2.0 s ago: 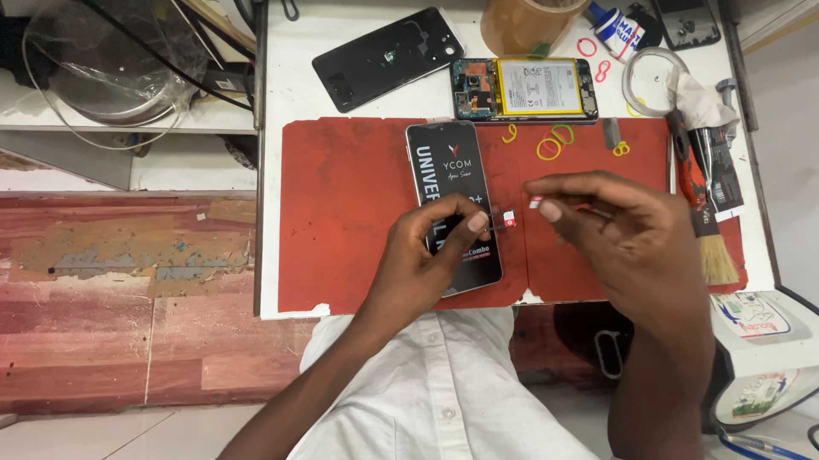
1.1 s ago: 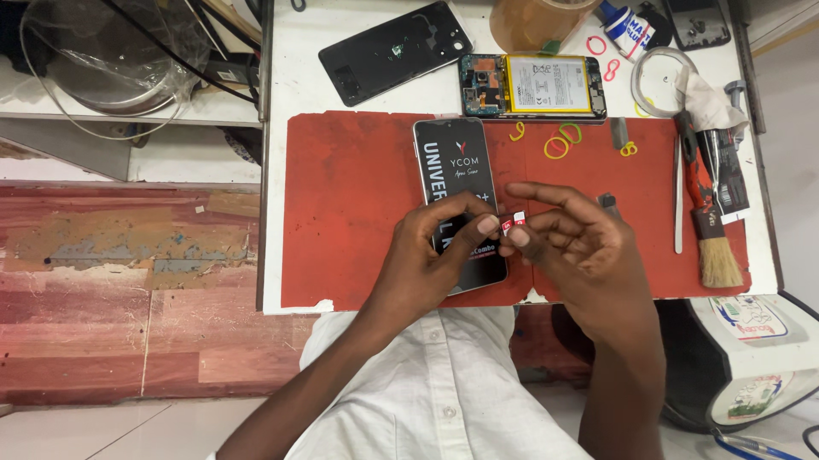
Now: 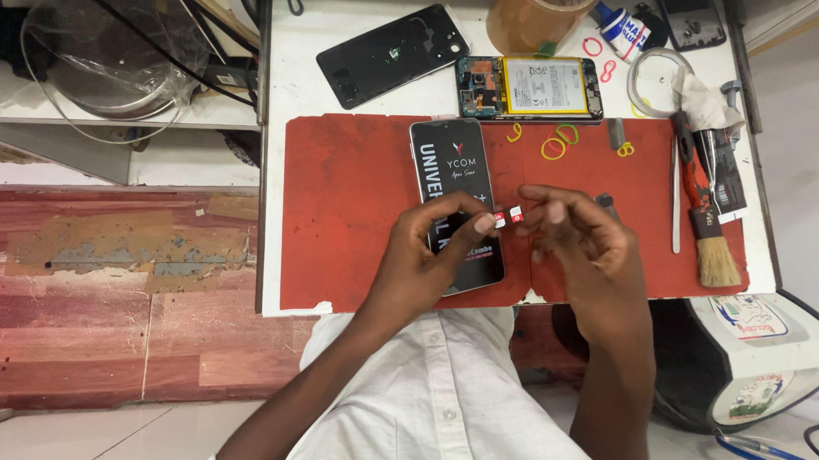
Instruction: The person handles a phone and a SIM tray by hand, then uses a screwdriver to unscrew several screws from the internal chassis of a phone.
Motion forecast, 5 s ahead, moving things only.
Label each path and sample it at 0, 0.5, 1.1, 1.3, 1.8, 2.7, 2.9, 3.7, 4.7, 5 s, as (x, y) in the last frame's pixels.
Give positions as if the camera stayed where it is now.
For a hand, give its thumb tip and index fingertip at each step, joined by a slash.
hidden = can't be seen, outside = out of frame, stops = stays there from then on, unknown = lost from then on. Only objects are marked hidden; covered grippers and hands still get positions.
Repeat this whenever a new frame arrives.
smartphone with printed screen film and open back: (457, 206) (474, 208) (525, 205) (541, 206) (531, 212) (525, 215) (522, 215) (511, 217) (501, 243) (500, 246)
SIM tray: (508, 217) (526, 223) (532, 246) (492, 211) (469, 181) (464, 183) (461, 184) (452, 192) (460, 215) hidden
red and white SIM card: (499, 220) (515, 226) (520, 249) (481, 216) (460, 186) (456, 191) (454, 192) hidden hidden hidden
left hand: (494, 218)/(494, 231) (500, 226)/(509, 239) (503, 249)/(514, 252) (462, 220)/(475, 230) (444, 189)/(456, 203) (444, 189)/(453, 203) (445, 189)/(453, 199) (442, 187)/(445, 203) (464, 222)/(454, 131) (470, 224)/(433, 118)
right hand: (548, 206)/(526, 194) (528, 217)/(503, 194) (575, 199)/(543, 186) (591, 200)/(555, 186) (580, 202)/(547, 189) (579, 202)/(544, 192) (580, 201)/(544, 192) (570, 215)/(548, 194) (538, 226)/(507, 213) (534, 228)/(493, 220)

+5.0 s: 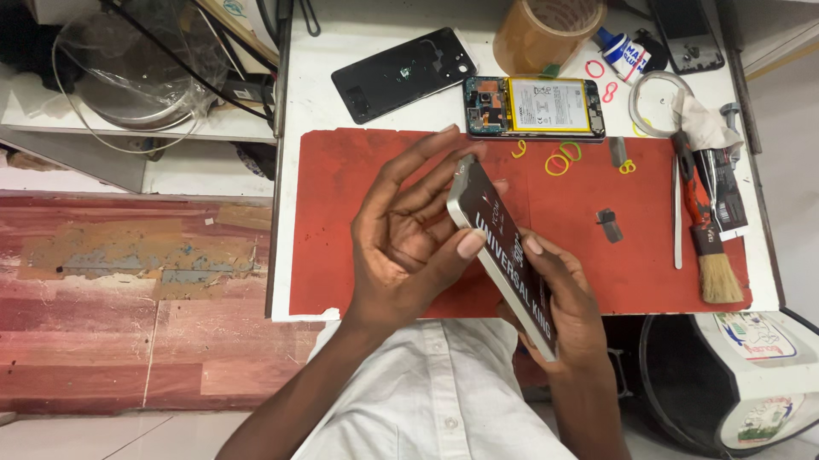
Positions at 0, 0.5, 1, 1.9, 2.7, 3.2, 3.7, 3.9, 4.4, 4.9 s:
smartphone with printed screen film and open back: (504, 256) (504, 253) (503, 253) (473, 251) (468, 266) stops
left hand: (475, 234)/(442, 134) (469, 232)/(455, 145) (465, 222)/(443, 134) (416, 185)/(496, 179) (421, 189)/(499, 211) (421, 182)/(508, 193) (413, 190)/(500, 205) (412, 183)/(507, 202) (418, 181)/(511, 195) (415, 182)/(514, 203)
right hand: (538, 240)/(497, 232) (534, 239)/(501, 245) (530, 240)/(497, 244) (531, 252)/(492, 245) (530, 265)/(482, 255) (530, 260)/(492, 238) (523, 262)/(481, 253) (522, 264)/(487, 246) (526, 259)/(483, 262) (528, 263)/(490, 272)

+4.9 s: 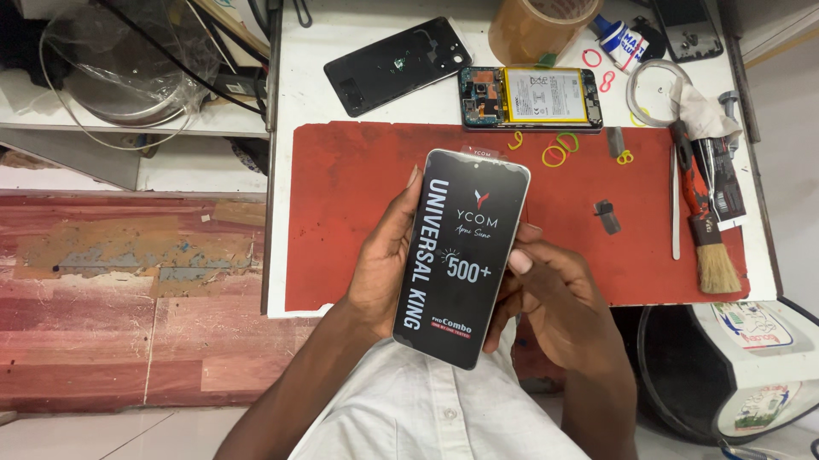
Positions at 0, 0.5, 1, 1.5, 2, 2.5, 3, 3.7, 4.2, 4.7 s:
smartphone with printed screen film and open back: (462, 258) (460, 255) (468, 240) (471, 279) (486, 288) (484, 277) (492, 272) (504, 262) (511, 258) (538, 235)
left hand: (408, 176)/(508, 195) (400, 179)/(495, 185) (401, 167)/(492, 170) (423, 231)/(457, 126) (429, 244)/(494, 148) (430, 220)/(493, 150) (391, 165)/(446, 155) (393, 171)/(433, 170) stops
right hand: (524, 256)/(485, 266) (526, 251)/(492, 275) (530, 248)/(478, 224) (533, 255)/(449, 244) (544, 270)/(433, 280) (549, 259)/(421, 269) (550, 252)/(425, 268) (572, 249)/(441, 246) (572, 248)/(449, 241) (603, 228)/(480, 214)

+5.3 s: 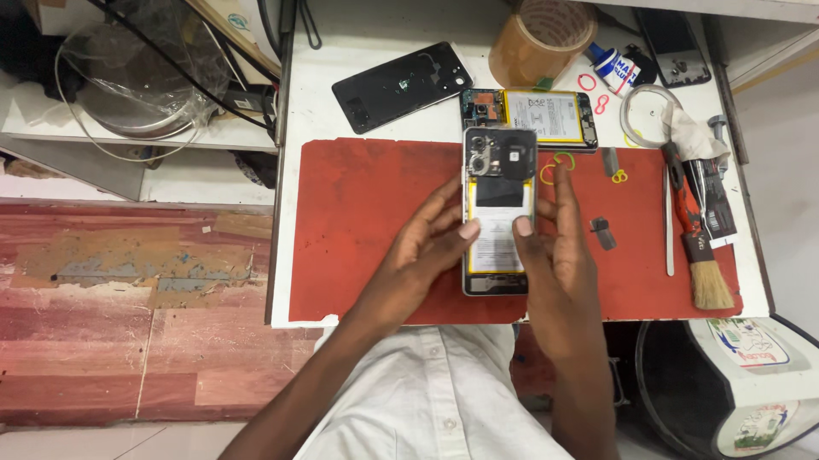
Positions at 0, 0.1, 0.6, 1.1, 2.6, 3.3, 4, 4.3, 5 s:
smartphone with printed screen film and open back: (498, 211) (494, 215) (498, 233) stops
black phone back cover: (401, 87) (401, 87) (401, 87) (401, 87) (401, 87) (401, 87) (417, 84) (407, 99) (404, 191)
silver precision screwdriver: (723, 148) (723, 148) (723, 148) (723, 148) (723, 148) (725, 147) (707, 167) (640, 192) (559, 172)
yellow rubber band: (519, 160) (519, 160) (519, 160) (519, 160) (598, 155) (595, 170) stops
left hand: (470, 224)/(465, 174) (465, 224)/(464, 177) (483, 259)/(462, 202) (479, 262)/(454, 191) (473, 236)/(483, 200) (408, 138)/(396, 85) (402, 124)/(387, 34) (396, 144)/(368, 59) (411, 239)/(361, 175)
right hand: (518, 227)/(566, 173) (521, 229)/(549, 179) (509, 242)/(532, 210) (509, 237)/(523, 209) (610, 164)/(613, 151) (744, 147)/(733, 144) (724, 166)/(700, 156) (652, 191)/(635, 185) (551, 179)/(573, 127)

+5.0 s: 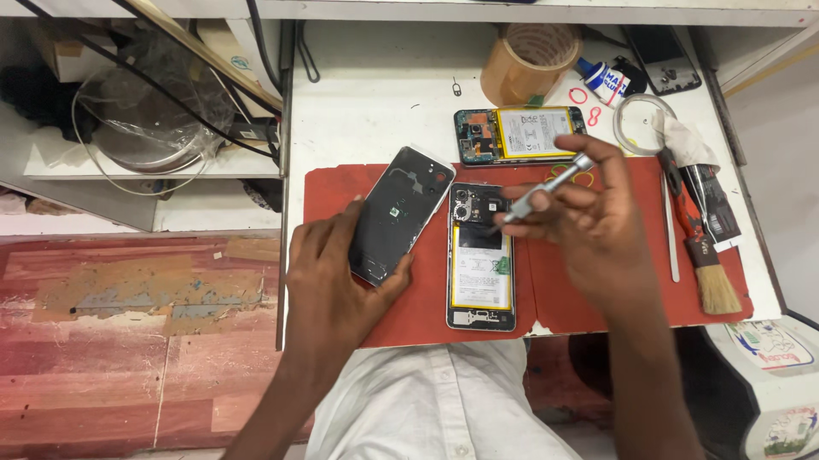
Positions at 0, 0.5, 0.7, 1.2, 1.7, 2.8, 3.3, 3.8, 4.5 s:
silver precision screwdriver: (548, 188) (450, 185) (443, 191) (448, 177) (463, 171) (457, 176) (458, 181) (462, 182) (565, 187)
left hand: (407, 261)/(355, 201) (411, 273)/(371, 214) (408, 274)/(372, 218) (411, 274)/(371, 220) (411, 276)/(371, 218) (420, 216)/(409, 202) (410, 217)/(404, 212) (406, 217)/(404, 216) (415, 245)/(431, 242)
right hand: (540, 196)/(559, 144) (442, 187)/(465, 133) (436, 193)/(460, 137) (442, 178)/(469, 120) (461, 172)/(488, 116) (456, 177)/(482, 124) (457, 184)/(482, 129) (462, 184)/(486, 131) (568, 193)/(599, 153)

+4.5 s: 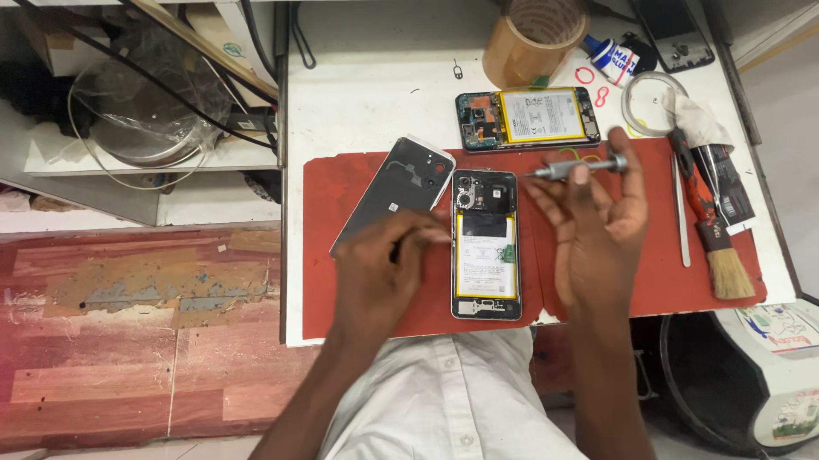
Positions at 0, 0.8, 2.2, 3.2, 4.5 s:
silver precision screwdriver: (576, 167) (579, 197) (579, 195) (579, 198) (534, 198)
left hand: (420, 229)/(436, 226) (441, 262)/(454, 264) (462, 267)/(483, 220) (476, 265)/(484, 217) (477, 273)/(482, 222)
right hand: (579, 174)/(611, 132) (577, 199)/(619, 165) (571, 195)/(620, 156) (569, 199)/(622, 154) (554, 212)/(531, 162)

